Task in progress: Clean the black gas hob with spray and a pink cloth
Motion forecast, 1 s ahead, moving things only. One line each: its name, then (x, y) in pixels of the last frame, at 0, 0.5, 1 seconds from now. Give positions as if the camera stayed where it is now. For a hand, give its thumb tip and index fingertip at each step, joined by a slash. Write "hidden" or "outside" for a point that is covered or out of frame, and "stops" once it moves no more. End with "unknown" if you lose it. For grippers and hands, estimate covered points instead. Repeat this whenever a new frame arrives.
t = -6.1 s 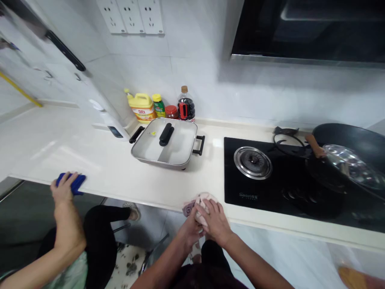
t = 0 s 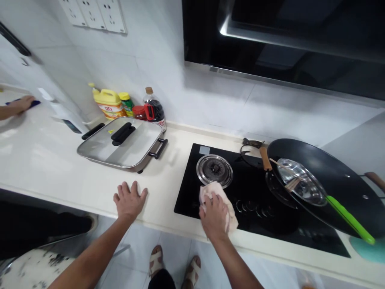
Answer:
pink cloth: (217, 205) (191, 207) (201, 213)
right hand: (204, 208)/(205, 197) (181, 216)/(179, 207) (222, 198)/(221, 192)

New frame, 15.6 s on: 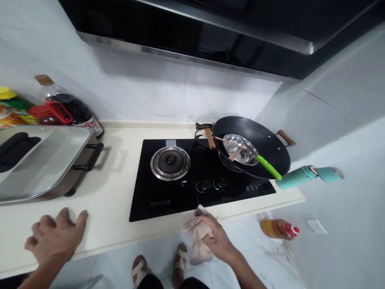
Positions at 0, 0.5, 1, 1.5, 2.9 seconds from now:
pink cloth: (199, 237) (265, 201) (182, 221) (113, 264) (122, 235)
left hand: (81, 211)/(70, 214) (83, 210)/(70, 214) (83, 214)/(68, 212) (78, 226)/(74, 217) (77, 224)/(78, 218)
right hand: (206, 235)/(198, 220) (255, 199)/(264, 194) (168, 239)/(170, 221) (119, 258)/(127, 234) (107, 246)/(111, 233)

